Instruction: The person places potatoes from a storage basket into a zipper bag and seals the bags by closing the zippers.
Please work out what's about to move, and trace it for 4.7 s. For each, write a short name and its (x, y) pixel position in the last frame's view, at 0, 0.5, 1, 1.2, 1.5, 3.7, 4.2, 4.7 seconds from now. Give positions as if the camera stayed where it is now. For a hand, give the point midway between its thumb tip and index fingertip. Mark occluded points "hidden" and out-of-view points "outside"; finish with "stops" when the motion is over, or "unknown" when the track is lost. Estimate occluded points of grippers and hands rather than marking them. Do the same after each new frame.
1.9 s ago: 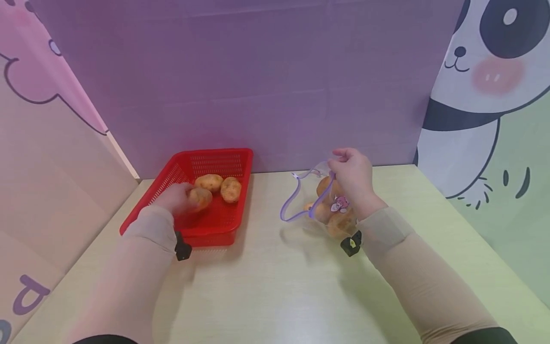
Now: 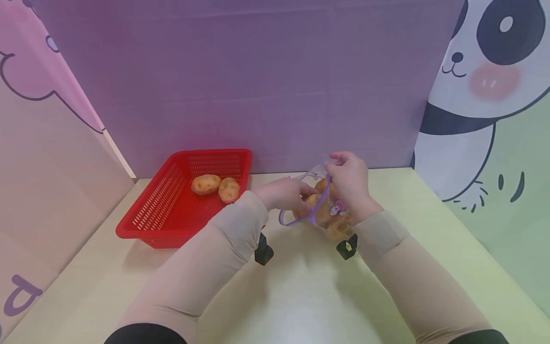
left hand: (306, 203) (315, 206) (302, 197) (284, 188) (245, 170) (224, 199) (229, 194) (227, 195)

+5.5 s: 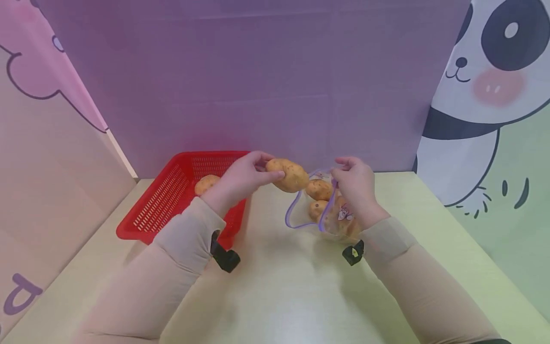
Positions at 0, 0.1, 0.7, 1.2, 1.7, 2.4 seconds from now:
long yellow potato: (287, 175) (295, 180) (310, 189) (318, 192) (323, 189) (326, 187)
left hand: (272, 169) (277, 176) (295, 192) (316, 192) (319, 190) (270, 168)

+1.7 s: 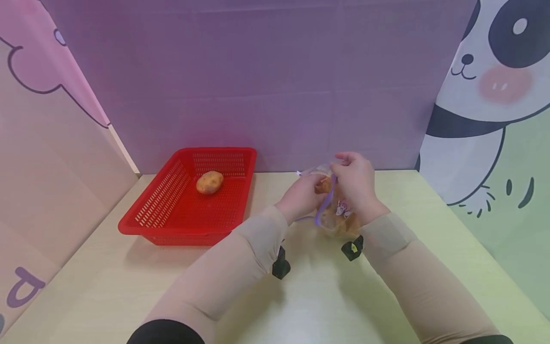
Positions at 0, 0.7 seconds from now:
left hand: (321, 187) (273, 166)

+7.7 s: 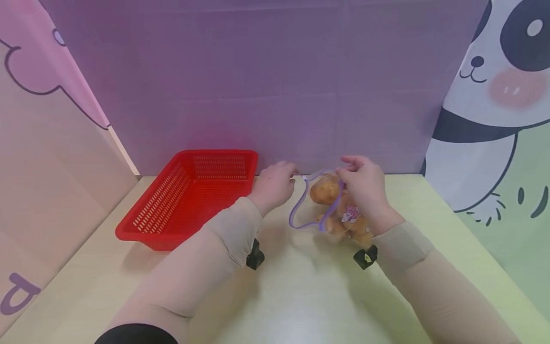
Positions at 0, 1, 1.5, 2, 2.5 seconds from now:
right hand: (329, 165) (329, 168) (324, 175) (326, 225) unknown

